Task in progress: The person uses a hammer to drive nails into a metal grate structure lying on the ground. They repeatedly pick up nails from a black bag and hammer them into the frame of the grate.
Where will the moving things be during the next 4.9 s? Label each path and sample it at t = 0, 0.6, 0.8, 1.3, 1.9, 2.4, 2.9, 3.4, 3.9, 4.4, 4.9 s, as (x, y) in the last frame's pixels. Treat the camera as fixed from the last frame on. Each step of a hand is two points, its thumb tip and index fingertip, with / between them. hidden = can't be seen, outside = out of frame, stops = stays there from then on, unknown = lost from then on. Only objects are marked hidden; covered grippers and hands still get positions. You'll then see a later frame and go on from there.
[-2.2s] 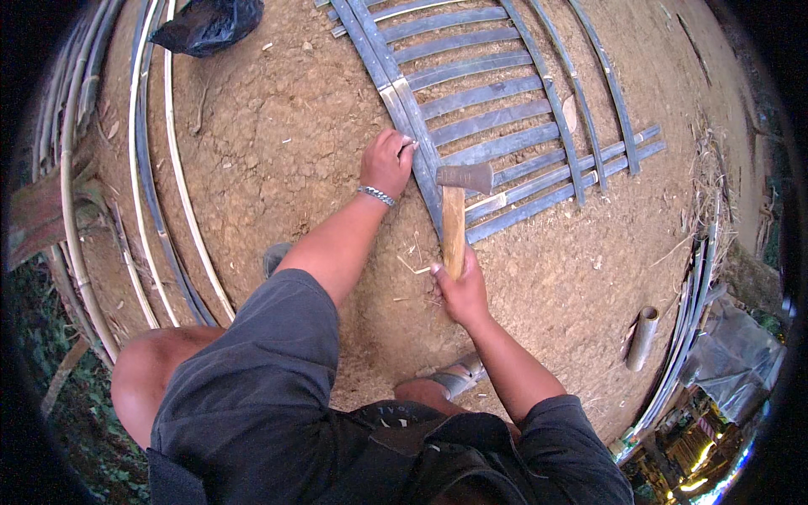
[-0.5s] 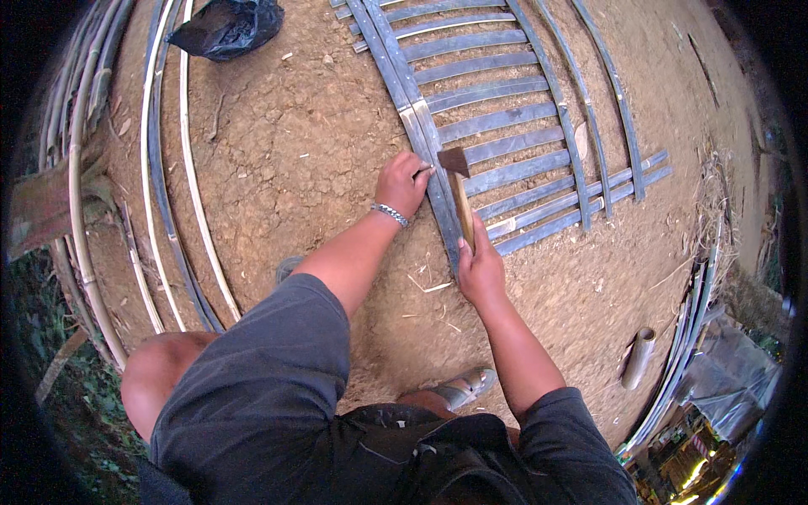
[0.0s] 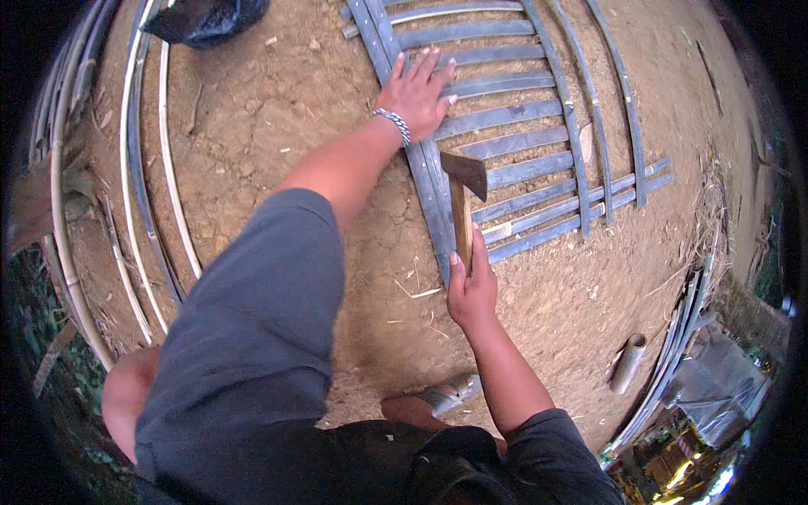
wooden-handled hatchet hammer: (462, 202) (460, 191) (469, 190) (517, 248) (491, 209) (469, 200) (504, 236) (479, 224) (480, 216) (485, 207) (479, 207)
right hand: (455, 256)/(473, 222) (456, 249)/(471, 218) (459, 247)/(475, 215) (464, 249)/(477, 221) (464, 247)/(474, 213) (460, 247)/(476, 219) (491, 287)/(505, 266) (455, 276)/(468, 260) (451, 265)/(468, 250) (447, 244)/(464, 235) (445, 246)/(463, 236)

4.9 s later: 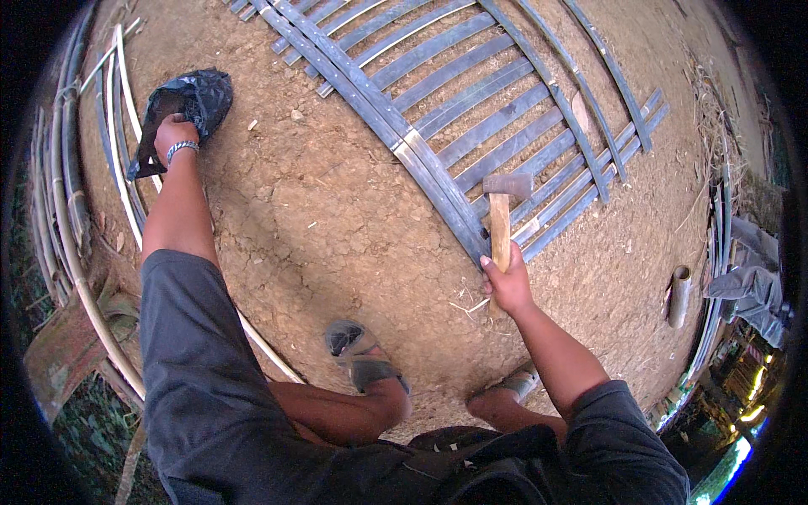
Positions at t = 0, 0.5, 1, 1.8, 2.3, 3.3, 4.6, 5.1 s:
wooden-handled hatchet hammer: (501, 213) (502, 213) (496, 210) (496, 210) (451, 186) (468, 179) (468, 190) (534, 198)
small metal nail: hidden (306, 99) (401, 170) (414, 176) (417, 176) (418, 175) hidden hidden
left hand: (182, 119)/(178, 115) (314, 101)/(306, 89) (415, 169)/(409, 163) (420, 173)/(414, 170) (423, 174)/(418, 172) (424, 175)/(418, 176) (416, 96)/(403, 69) (414, 94)/(399, 66)
right hand: (483, 260)/(495, 243) (483, 256)/(494, 241) (478, 254)/(489, 240) (479, 256)/(489, 239) (474, 239)/(477, 205) (479, 236)/(484, 200) (488, 234)/(488, 203) (493, 232)/(496, 205)

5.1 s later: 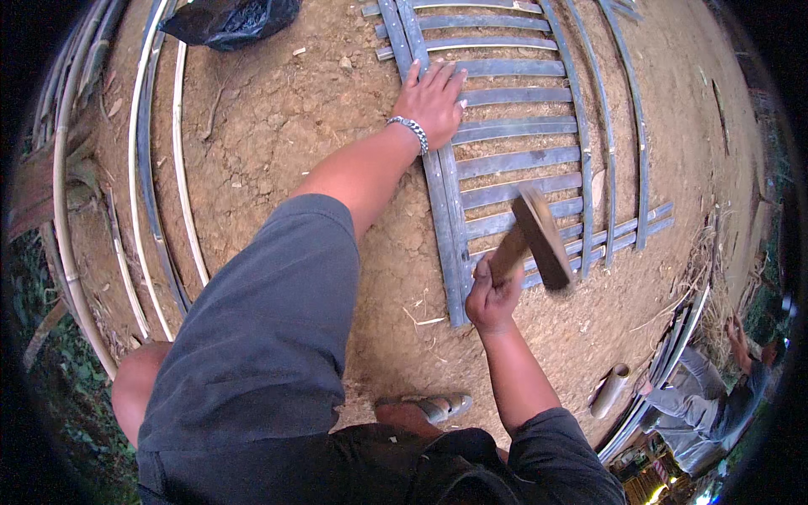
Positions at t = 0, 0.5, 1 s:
wooden-handled hatchet hammer: (526, 242) (457, 200) (458, 204)

